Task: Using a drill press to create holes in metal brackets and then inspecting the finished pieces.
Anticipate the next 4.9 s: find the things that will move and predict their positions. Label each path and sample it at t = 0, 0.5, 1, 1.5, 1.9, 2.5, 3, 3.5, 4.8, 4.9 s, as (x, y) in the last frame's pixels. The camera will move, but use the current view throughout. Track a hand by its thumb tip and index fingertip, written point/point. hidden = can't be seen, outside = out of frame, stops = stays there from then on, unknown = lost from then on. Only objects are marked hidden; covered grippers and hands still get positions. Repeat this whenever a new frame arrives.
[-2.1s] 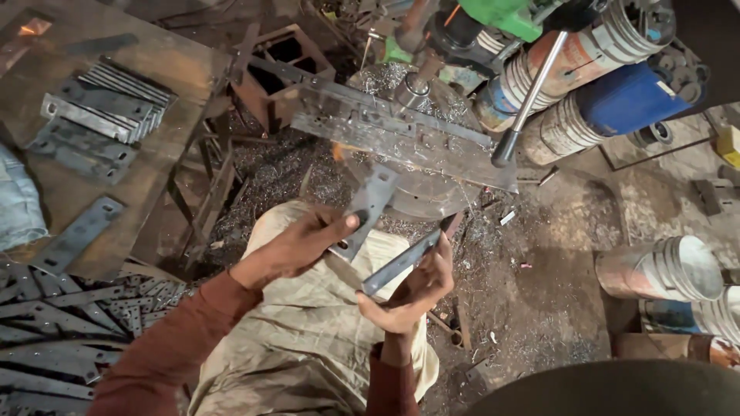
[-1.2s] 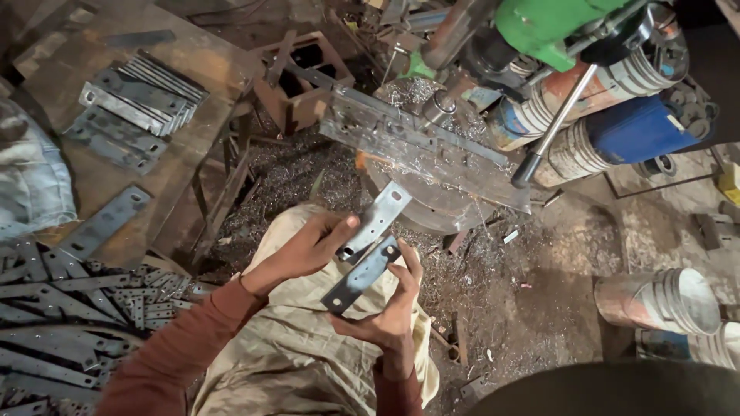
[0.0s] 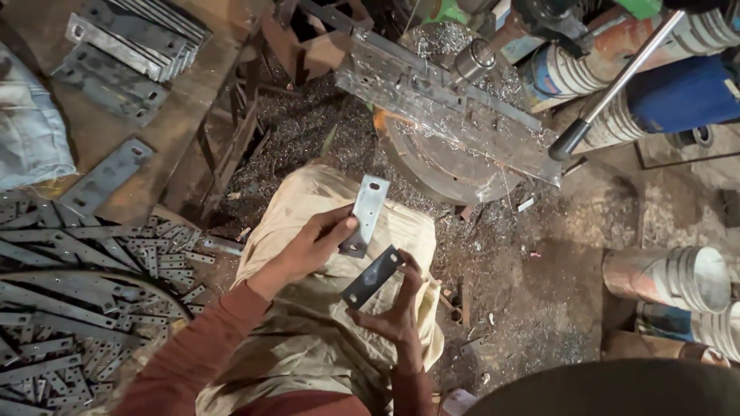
flat steel bracket with slots and small holes: (365, 215) (348, 220) (349, 220) (362, 213) (357, 206) (258, 234) (243, 239) (262, 249) (471, 199) (472, 199)
flat steel bracket with slots and small holes: (373, 277) (370, 262) (367, 240) (391, 234) (383, 229) (284, 90) (214, 34) (214, 21) (348, 270) (351, 273)
left hand: (352, 223)/(365, 210) (334, 227)/(350, 217) (344, 255)/(353, 222) (358, 255)/(366, 217) (358, 246)/(364, 210) (251, 251)/(265, 232) (242, 260)/(248, 237) (259, 269)/(267, 247) (458, 207)/(470, 184) (454, 209)/(466, 186)
right hand: (349, 311)/(402, 265) (345, 296)/(402, 255) (347, 281)/(408, 239) (356, 287)/(449, 236) (391, 252)/(394, 245) (316, 104)/(324, 98) (252, 60)/(260, 43) (251, 55)/(273, 30) (351, 280)/(347, 273) (353, 280)/(349, 272)

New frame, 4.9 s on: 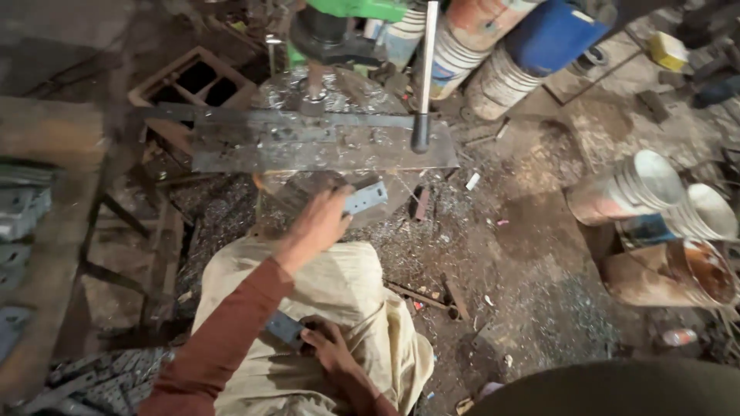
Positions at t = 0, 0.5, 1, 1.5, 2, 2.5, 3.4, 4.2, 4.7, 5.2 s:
flat steel bracket with slots and small holes: (362, 200) (331, 202) (49, 367) (18, 372) (26, 359) stops
flat steel bracket with slots and small holes: (286, 329) (288, 329) (276, 325) (234, 321) (128, 214) (18, 154) outside stops
flat steel bracket with slotted ends: (6, 333) (6, 333) (6, 333) (6, 333) outside (19, 359) (2, 363) (47, 275) outside (298, 131)
chrome drill press feed lever with black grip: (427, 76) (427, 76) (427, 76) (427, 76) (427, 76) (427, 76) (427, 76) (450, 73) (431, 66) (431, 62)
left hand: (351, 217)/(352, 190) (315, 225)/(326, 204) (52, 389)/(25, 379) (32, 397)/outside outside (7, 401)/outside outside (14, 299)/(9, 301) (2, 294)/outside (292, 142)/(286, 131)
right hand: (305, 331)/(301, 324) (317, 325)/(309, 322) (321, 320)/(316, 314) (293, 308)/(288, 299) (189, 210)/(193, 203) (73, 146)/(73, 142) (380, 218)/(390, 202) (423, 109)/(430, 113) (411, 97)/(407, 109) (413, 85)/(411, 104)

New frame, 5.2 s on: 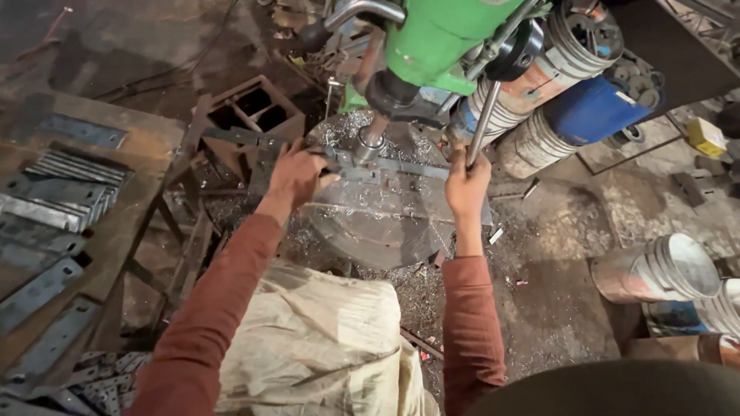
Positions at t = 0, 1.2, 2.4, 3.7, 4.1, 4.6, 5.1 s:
left hand: (337, 179)/(333, 168) (332, 183)/(317, 175) (332, 189)/(323, 174) (322, 195)/(317, 183) (321, 197)/(316, 185) (328, 190)/(321, 182) (326, 191)/(318, 183)
right hand: (461, 145)/(455, 161) (457, 144)/(453, 158) (456, 142)/(456, 146) (451, 138)/(449, 142) (451, 137)/(449, 139) (451, 133)/(451, 135) (451, 124)/(453, 121)

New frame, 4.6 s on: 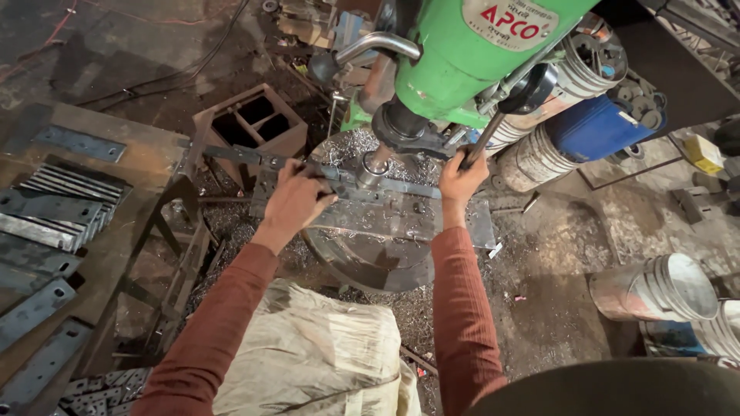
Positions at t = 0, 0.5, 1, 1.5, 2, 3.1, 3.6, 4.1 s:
flat steel bracket with slotted ends: (350, 192) (348, 195) (347, 187) (353, 189) (354, 195) (355, 191) (354, 191) (343, 206)
chrome drill press feed lever with black grip: (482, 141) (479, 136) (487, 155) stops
left hand: (336, 202)/(329, 193) (334, 203)/(326, 194) (334, 198)/(331, 188) (344, 197)/(334, 185) (346, 198)/(333, 184) (349, 197)/(339, 185) (342, 204)/(335, 193) (329, 218)/(315, 196)
right hand: (462, 148)/(462, 150) (462, 139)/(464, 136) (467, 175)/(464, 176) (463, 173)/(461, 179) (465, 168)/(460, 175) (461, 169)/(460, 172) (463, 174)/(463, 182) (462, 176)/(462, 181)

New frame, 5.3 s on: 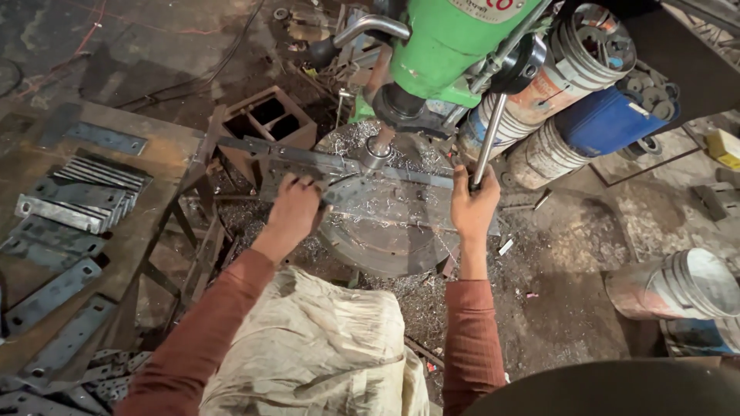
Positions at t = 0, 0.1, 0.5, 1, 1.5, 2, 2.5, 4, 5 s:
flat steel bracket with slotted ends: (343, 192) (333, 192) (325, 190) (332, 189) (355, 208) (337, 199) (382, 210) (362, 178) (365, 187)
left hand: (324, 205)/(323, 194) (314, 212)/(312, 200) (300, 208)/(302, 202) (327, 214)/(324, 209) (362, 234)/(355, 216) (351, 219)/(329, 207) (384, 219)/(377, 207) (357, 185)/(337, 176) (359, 196)/(339, 182)

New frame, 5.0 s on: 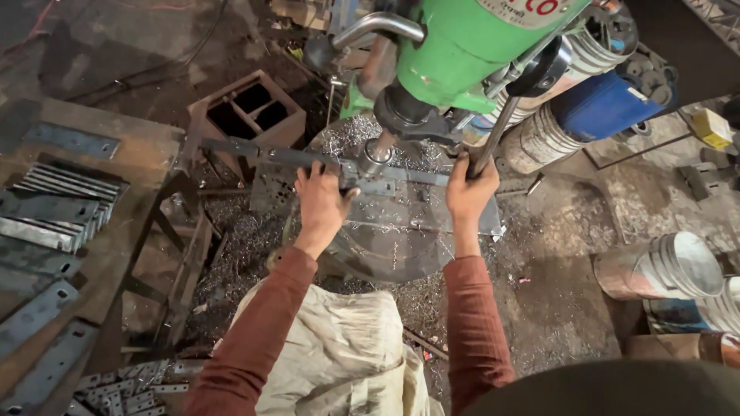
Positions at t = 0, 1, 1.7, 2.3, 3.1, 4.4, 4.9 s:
left hand: (357, 193)/(335, 179) (354, 196)/(335, 189) (347, 197)/(334, 193) (347, 198)/(325, 172) (346, 198)/(320, 171) (341, 191)/(327, 176) (336, 189)/(327, 169)
right hand: (466, 153)/(463, 153) (463, 151)/(462, 156) (461, 142)/(462, 149) (462, 143)/(463, 145) (460, 139)/(465, 137) (469, 173)/(467, 177) (467, 174)/(464, 176)

